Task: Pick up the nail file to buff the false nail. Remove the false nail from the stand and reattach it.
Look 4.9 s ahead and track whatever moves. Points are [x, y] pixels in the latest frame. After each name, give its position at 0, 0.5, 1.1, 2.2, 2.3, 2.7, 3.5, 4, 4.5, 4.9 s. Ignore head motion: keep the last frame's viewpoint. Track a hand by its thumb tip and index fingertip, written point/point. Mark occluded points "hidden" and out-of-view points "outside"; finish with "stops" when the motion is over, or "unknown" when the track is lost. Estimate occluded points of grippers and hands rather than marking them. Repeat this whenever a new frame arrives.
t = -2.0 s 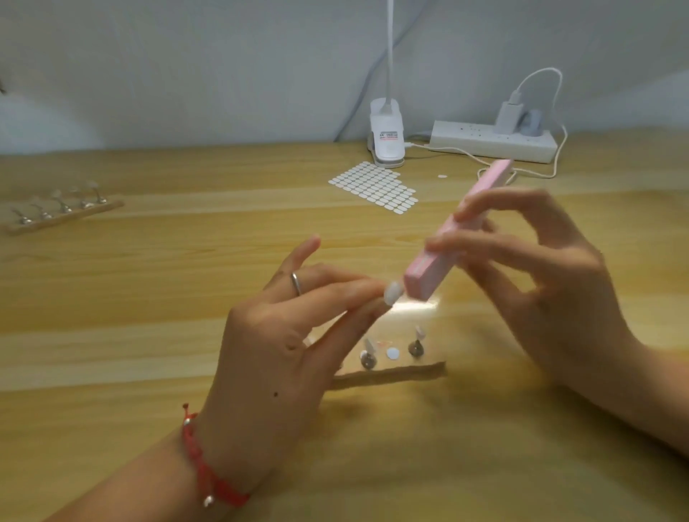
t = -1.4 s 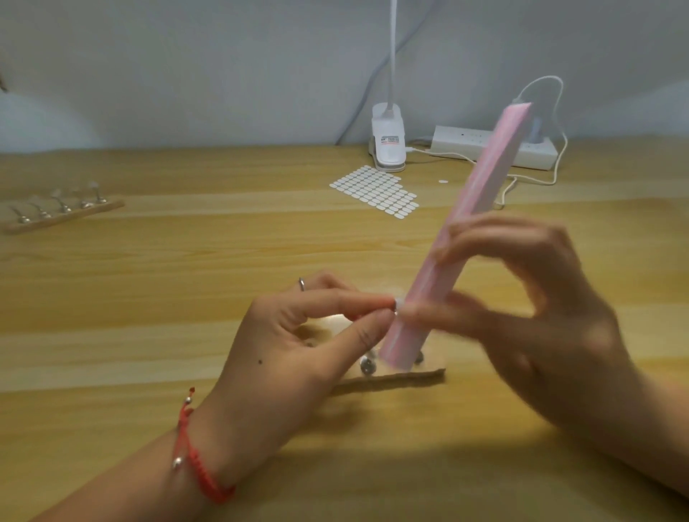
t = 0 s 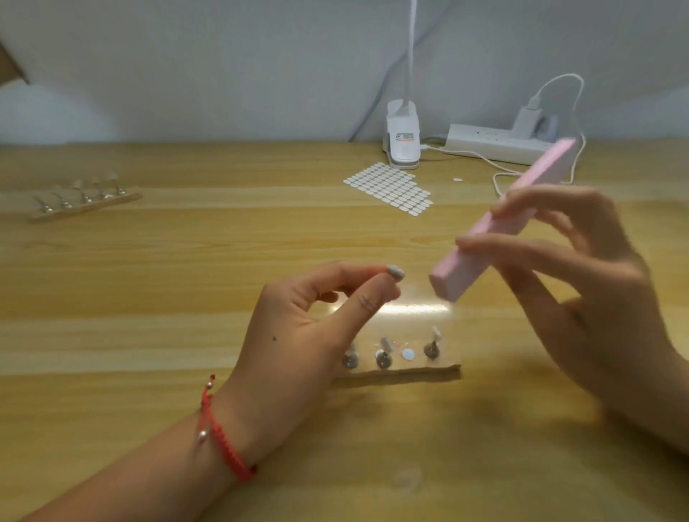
pink nail file: [504, 219] [507, 259] stops
metal nail holder peg: [394, 273] [374, 261] [401, 284] [428, 318] [429, 317] [427, 318] [428, 317] [429, 321] stops
translucent false nail: [407, 477] hidden hidden [439, 316] [438, 316] [434, 314] [433, 313] [435, 321] stops
left hand: [404, 280]/[411, 267] [376, 268]/[387, 261] [397, 293]/[408, 285] [438, 323]/[431, 310] [438, 323]/[432, 310] [436, 320]/[427, 312] [431, 316]/[423, 315] [435, 323]/[425, 315] [435, 319]/[428, 308] [439, 325]/[430, 312]
right hand: [495, 251]/[463, 232] outside/[352, 482] [456, 314]/[425, 279] [453, 321]/[451, 266] [448, 322]/[452, 270] [442, 324]/[446, 285] [442, 338]/[449, 319] [444, 341]/[452, 321] [445, 336]/[448, 306] [440, 345]/[443, 314]

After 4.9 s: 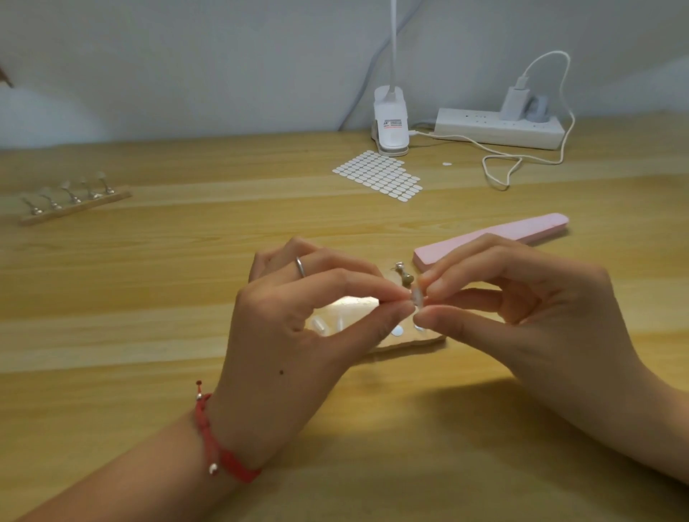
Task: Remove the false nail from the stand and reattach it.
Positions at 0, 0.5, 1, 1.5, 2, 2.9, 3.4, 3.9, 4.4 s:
metal nail holder peg: [415, 299] [416, 300] [397, 272] [399, 283] [424, 291] [428, 284] [423, 301] [413, 324] hidden
translucent false nail: [418, 296] [416, 296] hidden hidden hidden hidden hidden hidden [434, 319]
small clear adhesive scrap: hidden hidden hidden hidden hidden [408, 284] [408, 299] hidden hidden
left hand: [421, 302]/[412, 290] [423, 307]/[415, 295] [397, 285]/[396, 265] [406, 295]/[406, 275] [418, 292]/[414, 277] [421, 297]/[400, 267] [419, 292]/[417, 296] [353, 241]/[344, 226] unknown
right hand: [423, 321]/[425, 291] [426, 322]/[429, 306] [457, 265]/[450, 263] [438, 293]/[429, 293] [419, 310]/[396, 302] [418, 300]/[405, 294] [437, 296]/[419, 318] [421, 311]/[407, 324] unknown

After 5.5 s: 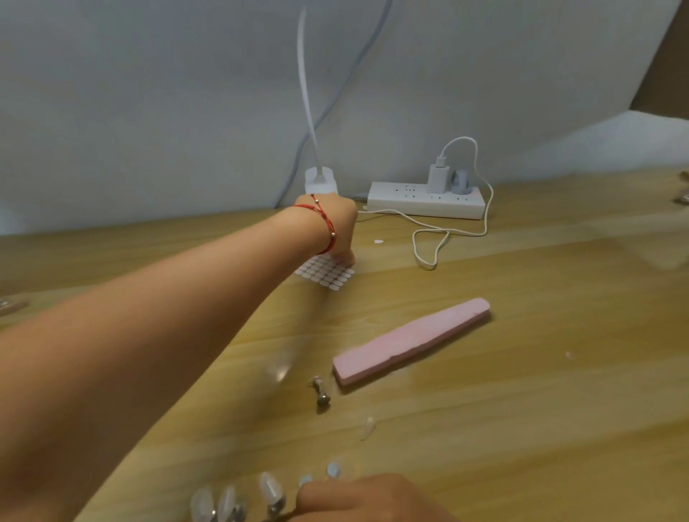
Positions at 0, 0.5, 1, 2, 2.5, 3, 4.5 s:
metal nail holder peg: hidden hidden [309, 434] [295, 471] [295, 469] [299, 441] [287, 464]
white adhesive dot: hidden hidden [316, 223] [267, 478] [283, 471] [296, 439] [269, 457]

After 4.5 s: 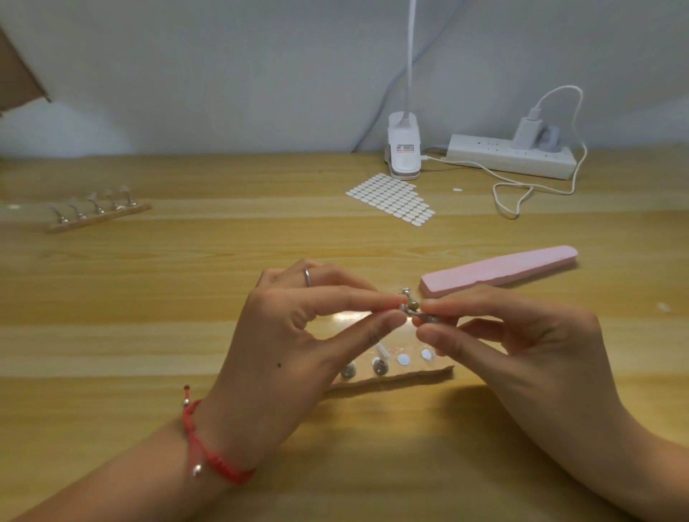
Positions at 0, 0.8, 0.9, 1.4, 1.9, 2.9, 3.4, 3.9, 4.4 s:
metal nail holder peg: [420, 315] [413, 336] [412, 338] [411, 330] [413, 333] [409, 323] [412, 319] [411, 319] [414, 314]
white adhesive dot: [405, 309] [405, 321] [405, 323] [398, 319] [404, 320] [396, 317] [401, 315] stops
left hand: [412, 319]/[419, 295] [409, 322]/[424, 311] [410, 325]/[425, 312] [405, 317]/[425, 309] [408, 326]/[417, 313] [401, 322]/[415, 315] [405, 322]/[409, 313] [397, 318]/[405, 308] [407, 320]/[415, 316]
right hand: [426, 335]/[419, 300] [406, 365]/[412, 341] [403, 367]/[413, 345] [410, 354]/[410, 325] [408, 362]/[413, 340] [420, 354]/[406, 319] [425, 346]/[412, 321] [426, 342]/[407, 321] [434, 333]/[412, 323]

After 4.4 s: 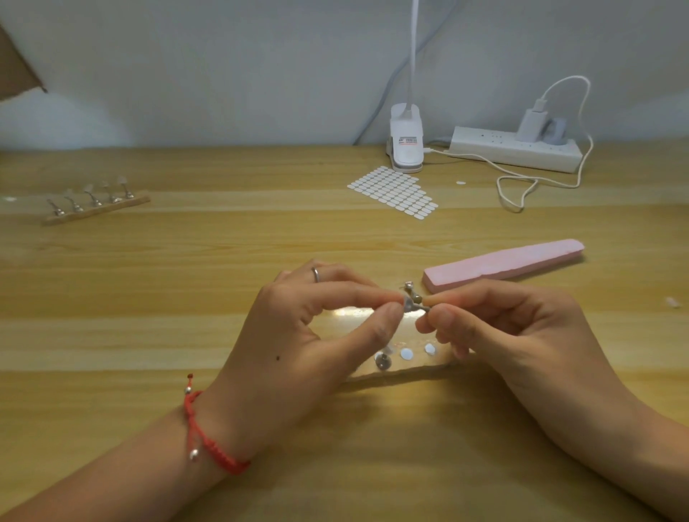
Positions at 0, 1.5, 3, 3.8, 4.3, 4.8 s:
metal nail holder peg: [420, 307] [410, 326] [410, 319] [406, 324] [420, 313] [419, 310]
white adhesive dot: [408, 305] [397, 323] [401, 314] [398, 320] [406, 303] [404, 305]
left hand: [412, 314]/[421, 309] [408, 331]/[406, 327] [415, 312]/[375, 279] [402, 323]/[346, 284] [430, 328]/[400, 283] [412, 332]/[417, 294]
right hand: [441, 326]/[418, 316] [424, 361]/[402, 319] [416, 346]/[411, 324] [412, 364]/[405, 342] [431, 344]/[415, 315] [434, 337]/[413, 300]

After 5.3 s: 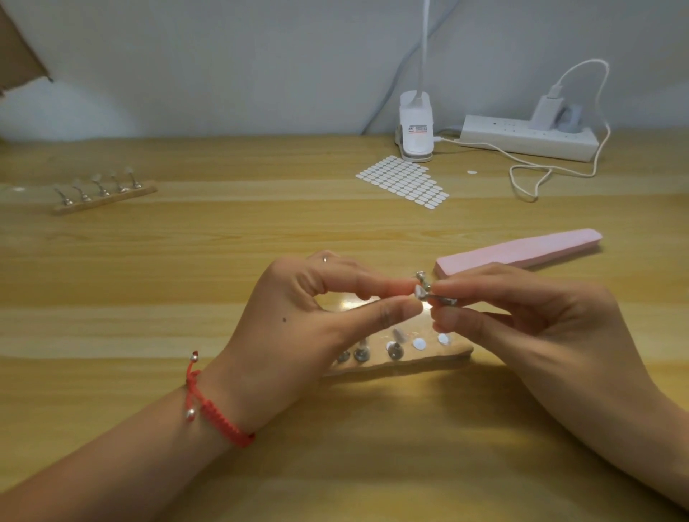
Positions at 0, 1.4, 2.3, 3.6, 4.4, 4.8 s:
metal nail holder peg: [435, 298] [439, 309] [432, 330] [445, 316] [435, 311] [450, 299]
white adhesive dot: [420, 292] [428, 311] [425, 332] [431, 304] [420, 301] [334, 233]
left hand: [428, 318]/[428, 284] [440, 320]/[372, 274] [432, 329]/[431, 306] [445, 315]/[438, 292] [434, 316]/[427, 312] [343, 232]/[341, 233]
right hand: [449, 325]/[430, 291] [450, 320]/[435, 307] [440, 333]/[427, 315] [448, 365]/[450, 337] [463, 330]/[431, 294] [472, 322]/[453, 294]

